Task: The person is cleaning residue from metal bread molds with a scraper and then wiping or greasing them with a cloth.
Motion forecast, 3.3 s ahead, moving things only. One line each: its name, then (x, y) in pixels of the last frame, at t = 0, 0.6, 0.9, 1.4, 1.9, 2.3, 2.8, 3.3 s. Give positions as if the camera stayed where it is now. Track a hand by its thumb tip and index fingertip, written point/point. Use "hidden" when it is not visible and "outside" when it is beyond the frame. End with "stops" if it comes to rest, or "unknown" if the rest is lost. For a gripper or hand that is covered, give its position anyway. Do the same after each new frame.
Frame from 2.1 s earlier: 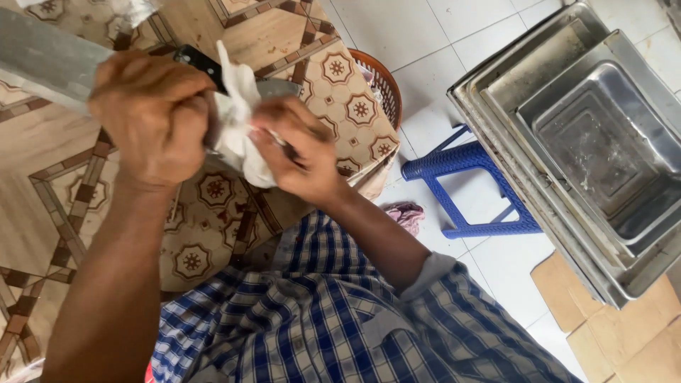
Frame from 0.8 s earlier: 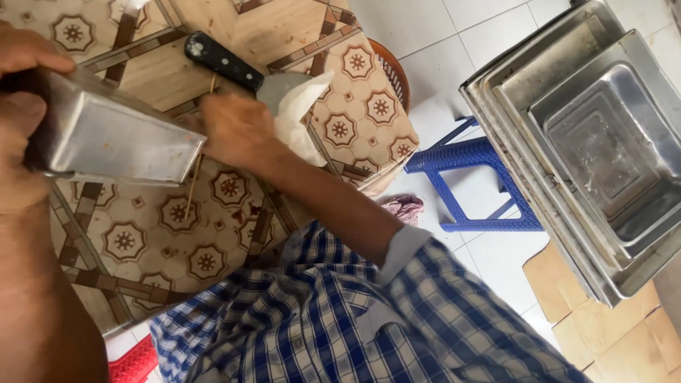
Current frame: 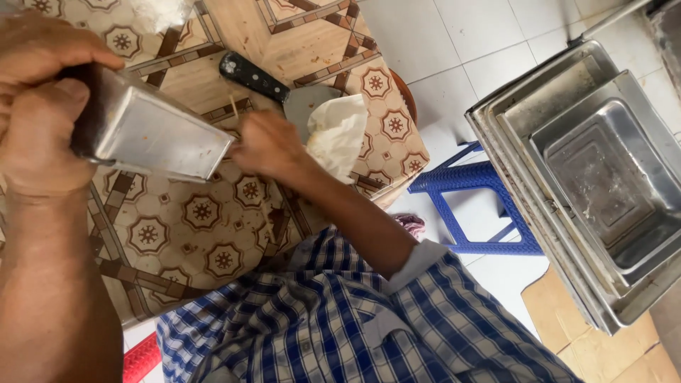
long metal bread mold: (128, 122) (152, 104) (146, 105) (147, 104) (148, 99) (144, 100) (116, 154) (75, 116)
thin wooden skewer: (238, 119) (265, 151) (260, 147) (269, 150) (264, 148) (262, 150) (230, 209) (194, 180)
left hand: (82, 92)/(120, 62) (98, 57)/(140, 44) (104, 90)/(136, 48) (80, 46)/(132, 40) (68, 36)/(122, 37) (68, 42)/(114, 31) (69, 137)/(91, 91) (201, 163)/(201, 169)
right hand: (238, 151)/(246, 155) (284, 177)/(281, 178) (282, 176)/(271, 168) (288, 174)/(283, 174) (285, 179)/(283, 192) (280, 177)/(280, 185) (265, 214)/(265, 225) (222, 215)/(213, 210)

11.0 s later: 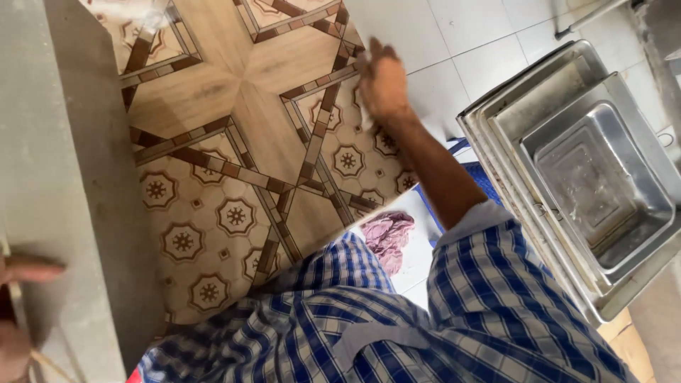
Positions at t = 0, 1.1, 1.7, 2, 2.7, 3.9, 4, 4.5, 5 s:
long metal bread mold: (69, 181) (24, 152) (37, 191) (37, 191) (37, 191) (34, 170) (36, 172) (42, 149) (46, 160)
thin wooden skewer: (51, 365) (101, 286) (125, 234) (196, 70) (276, 47) stops
clean white tissue: hidden outside (251, 105) (306, 132) (144, 80) outside outside (17, 190) (24, 160)
left hand: (21, 336)/(54, 271) outside/(67, 225) outside outside (44, 289)/(154, 161) (34, 289)/(87, 313) (31, 288)/(87, 314) (32, 301)/(99, 308) (35, 303)/(104, 311)
right hand: (361, 53)/(363, 49) outside (286, 81)/(284, 85) (311, 149)/(309, 138) (188, 113)/(182, 118) outside outside (74, 198)/(19, 177) (84, 178)/(49, 166)

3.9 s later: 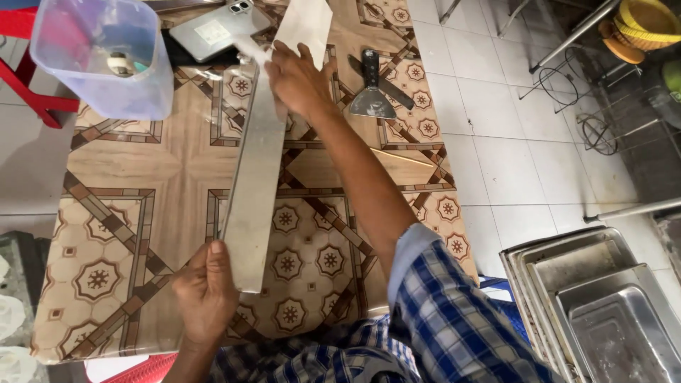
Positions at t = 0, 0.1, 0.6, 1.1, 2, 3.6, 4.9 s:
long metal bread mold: (256, 176) (255, 177) (260, 165) (258, 172) (259, 194) (270, 175) (295, 197)
clean white tissue: (253, 51) (249, 47) (234, 183) (243, 168) (284, 90) (248, 247) (308, 135)
left hand: (217, 248)/(226, 282) (215, 247)/(224, 282) (202, 256)/(222, 284) (205, 258)/(223, 288) (196, 254)/(209, 285) (206, 275)/(230, 265) (227, 250)/(279, 223)
right hand: (271, 63)/(269, 73) (266, 62)/(262, 70) (256, 200)/(241, 176) (263, 190)/(255, 176) (283, 121)/(274, 118) (265, 295)/(236, 302) (321, 184)/(339, 129)

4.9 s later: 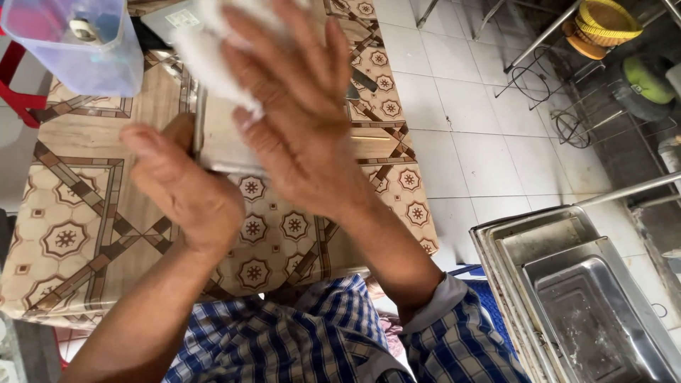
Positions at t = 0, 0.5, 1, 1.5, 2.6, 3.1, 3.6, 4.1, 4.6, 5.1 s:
long metal bread mold: (229, 133) (265, 119) (289, 124) (338, 125) (336, 123) (339, 135) (339, 149) (333, 151) (341, 130) (345, 135)
clean white tissue: (218, 53) (264, 54) (370, 106) (397, 80) (362, 155) (429, 175) (396, 128) (375, 132) (348, 175) (385, 153)
left hand: (147, 149)/(213, 154) (180, 120)/(225, 154) (197, 121)/(225, 147) (260, 105)/(274, 150) (302, 121)/(297, 165) (263, 117)/(280, 154) (289, 130)/(294, 170) (296, 122)/(313, 151) (290, 133)/(293, 159) (299, 130)/(305, 162)
right hand: (240, 107)/(242, 46) (280, 74)/(275, 44) (419, 133)/(418, 112) (412, 105)/(425, 82) (373, 178)/(375, 161) (446, 172)/(450, 162) (385, 165)/(392, 142) (370, 159)/(380, 137) (349, 205)/(352, 190) (361, 185)/(352, 166)

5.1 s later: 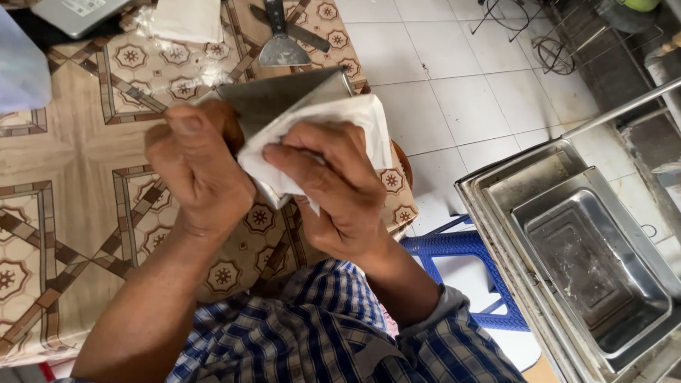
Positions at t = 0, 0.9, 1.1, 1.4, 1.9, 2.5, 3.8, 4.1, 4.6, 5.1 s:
long metal bread mold: (271, 117) (232, 162) (241, 165) (244, 168) (262, 188) (253, 176) (252, 162) (248, 163) (257, 158) (258, 156)
clean white tissue: (314, 133) (420, 174) (422, 177) (410, 174) (419, 167) (328, 100) (264, 183) (292, 123) stops
left hand: (198, 125)/(230, 157) (352, 204)/(327, 189) (230, 208)/(217, 174) (177, 215)/(162, 219) (214, 235)/(207, 254) (178, 197)/(159, 246) (177, 187)/(150, 236) (211, 195)/(233, 178) (242, 181)/(249, 186) (254, 174)/(259, 178)
right hand: (294, 175)/(276, 157) (426, 167)/(428, 159) (428, 172)/(435, 159) (420, 165)/(426, 154) (433, 160)/(435, 151) (346, 102)/(340, 98) (253, 197)/(249, 174) (303, 127)/(301, 122) stops

